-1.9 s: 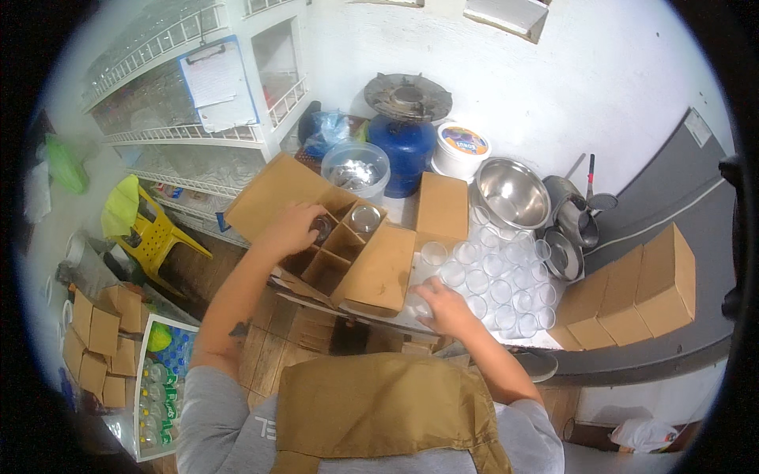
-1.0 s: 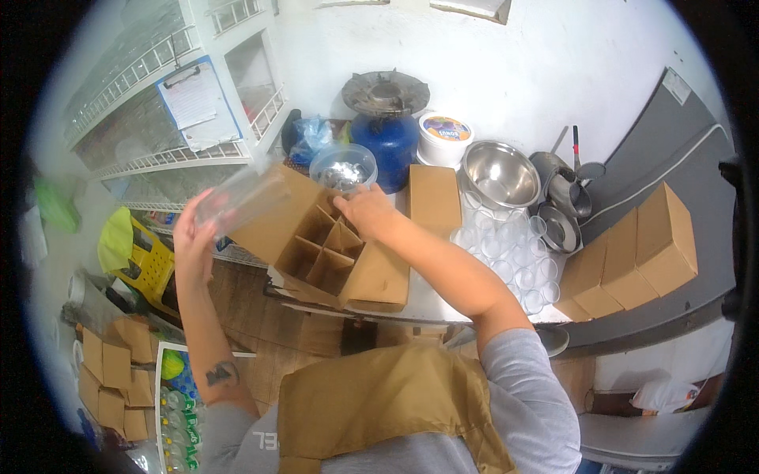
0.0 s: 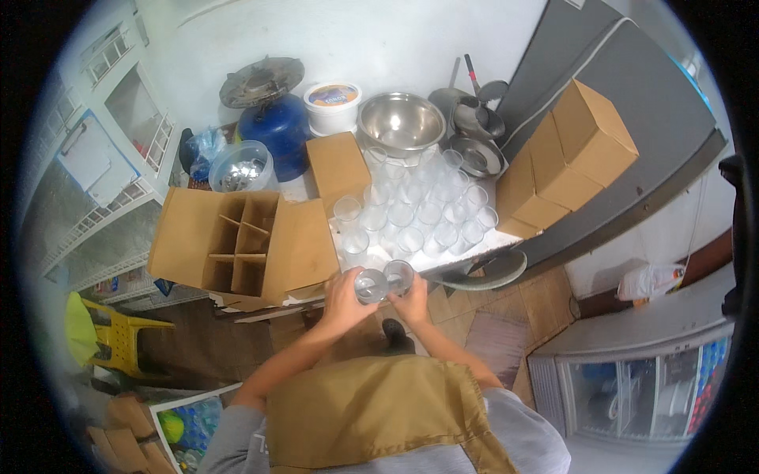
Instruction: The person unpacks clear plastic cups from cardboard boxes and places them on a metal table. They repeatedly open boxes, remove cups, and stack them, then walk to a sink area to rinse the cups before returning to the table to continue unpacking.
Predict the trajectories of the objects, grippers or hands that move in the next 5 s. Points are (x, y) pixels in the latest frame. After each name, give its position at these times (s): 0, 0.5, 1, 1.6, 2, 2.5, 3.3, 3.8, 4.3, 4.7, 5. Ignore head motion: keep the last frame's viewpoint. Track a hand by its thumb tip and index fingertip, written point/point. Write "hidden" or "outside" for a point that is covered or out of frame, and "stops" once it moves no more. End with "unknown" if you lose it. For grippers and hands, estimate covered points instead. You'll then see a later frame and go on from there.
clear cup: (370, 287) (353, 274) (351, 273) (349, 273) (349, 273) hidden hidden hidden hidden hidden hidden
clear cup: (398, 277) (380, 269) (373, 264) hidden hidden hidden hidden hidden hidden hidden hidden
bunch of clear cups: hidden hidden hidden (354, 243) (355, 238) (355, 243) (363, 255) (357, 326) (314, 471) outside outside
bunch of clear cups: hidden hidden hidden (420, 230) (423, 226) (408, 224) (411, 228) (403, 248) (317, 390) (267, 466) outside
left hand: (375, 303)/(362, 271) (360, 291)/(351, 257) (353, 267)/(375, 249) (351, 272)/(368, 256) (350, 264)/(369, 250) (354, 267)/(366, 258) (365, 274)/(379, 268) (372, 348)/(371, 337) outside/(333, 468) outside outside
right hand: (386, 293)/(404, 267) (374, 285)/(394, 259) (375, 283)/(391, 267) (425, 286)/(431, 273) (412, 242)/(407, 215) (408, 236)/(388, 217) (412, 238)/(403, 236) (414, 258)/(405, 257) (356, 381)/(331, 385) (276, 466)/(254, 458) outside

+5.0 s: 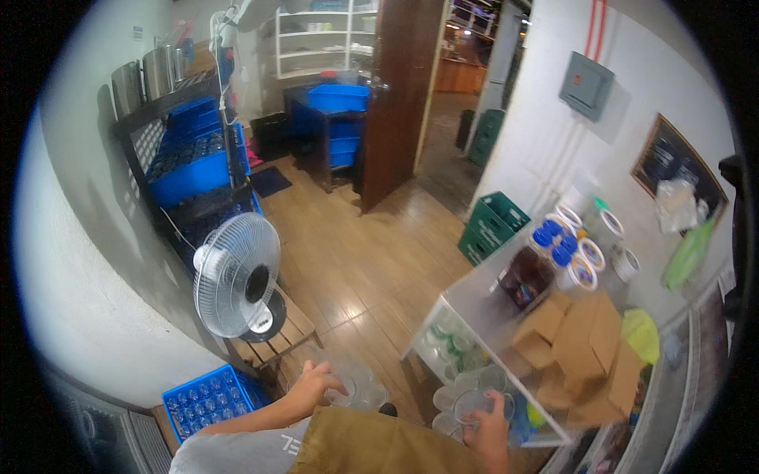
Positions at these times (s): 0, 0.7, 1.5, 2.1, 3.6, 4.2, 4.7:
bunch of clear cups: (350, 384) (329, 214) (294, 131) (269, 106) (232, 99) (222, 103) (204, 113)
bunch of clear cups: (471, 406) (413, 204) (345, 122) (306, 94) (214, 109) (215, 106) (217, 101)
left hand: (327, 406)/(344, 396) (323, 239)/(329, 227) (294, 145)/(296, 138) (272, 115)/(271, 112) (240, 105)/(236, 103) (222, 110)/(221, 108) (206, 120)/(205, 119)
right hand: (466, 432)/(465, 420) (416, 216)/(410, 209) (351, 128)/(346, 125) (312, 96)/(307, 95) (216, 109)/(214, 110) (217, 106)/(211, 106) (222, 100)/(218, 99)

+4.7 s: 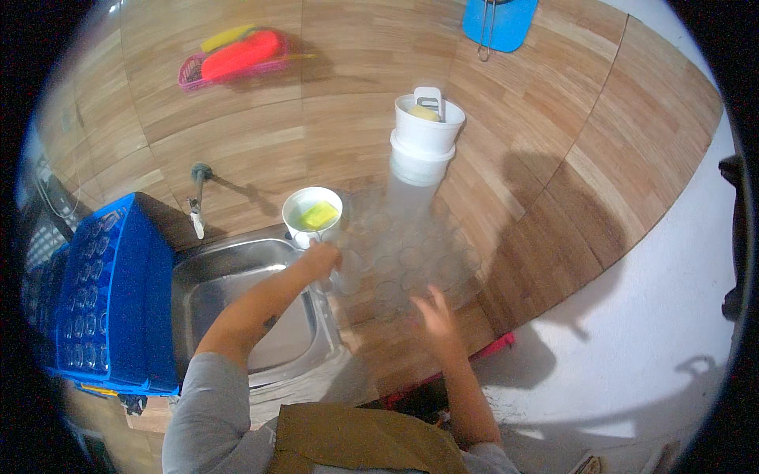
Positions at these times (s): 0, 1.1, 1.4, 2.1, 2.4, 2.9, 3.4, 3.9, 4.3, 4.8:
bunch of clear cups: (344, 258) (330, 266) (333, 267) (330, 253) (349, 265) (349, 265) hidden hidden hidden hidden
left hand: (325, 277)/(336, 270) (345, 282)/(348, 261) (363, 261)/(352, 258) (362, 238)/(345, 235) (272, 287)/(272, 279) (266, 379)/(260, 368) (240, 443)/(232, 432) outside outside outside
right hand: (408, 314)/(414, 292) (347, 301)/(347, 295) (349, 299)/(351, 300) (320, 288)/(318, 281) (361, 355)/(356, 345) (442, 312)/(441, 303) (396, 330)/(394, 324) (174, 465)/(170, 464) (117, 452)/(116, 451) unknown

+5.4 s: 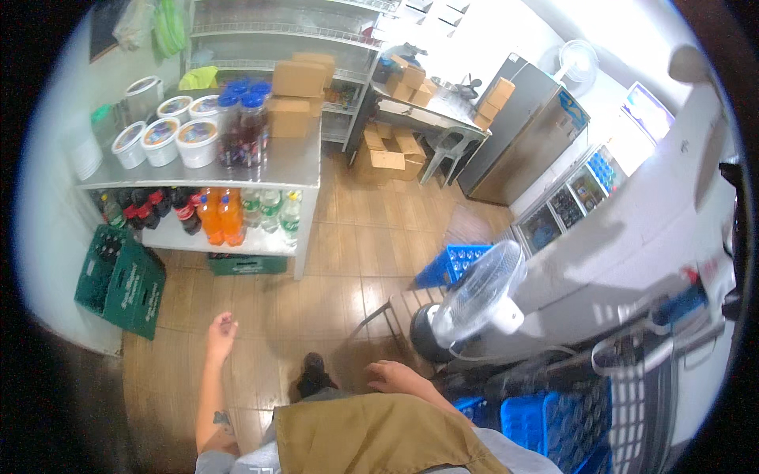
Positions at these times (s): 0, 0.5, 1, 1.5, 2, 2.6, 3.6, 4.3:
left hand: (236, 330)/(230, 319) (327, 234)/(324, 227) (388, 162)/(388, 159) (364, 155)/(361, 156) (431, 93)/(436, 92) (427, 101)/(428, 101) (432, 103)/(436, 104) (429, 103)/(434, 106)
right hand: (370, 383)/(365, 369) (384, 228)/(383, 219) (421, 255)/(422, 259) (457, 172)/(458, 173) (466, 165)/(466, 166) (453, 99)/(453, 96) (441, 98)/(439, 93) (469, 109)/(469, 107)

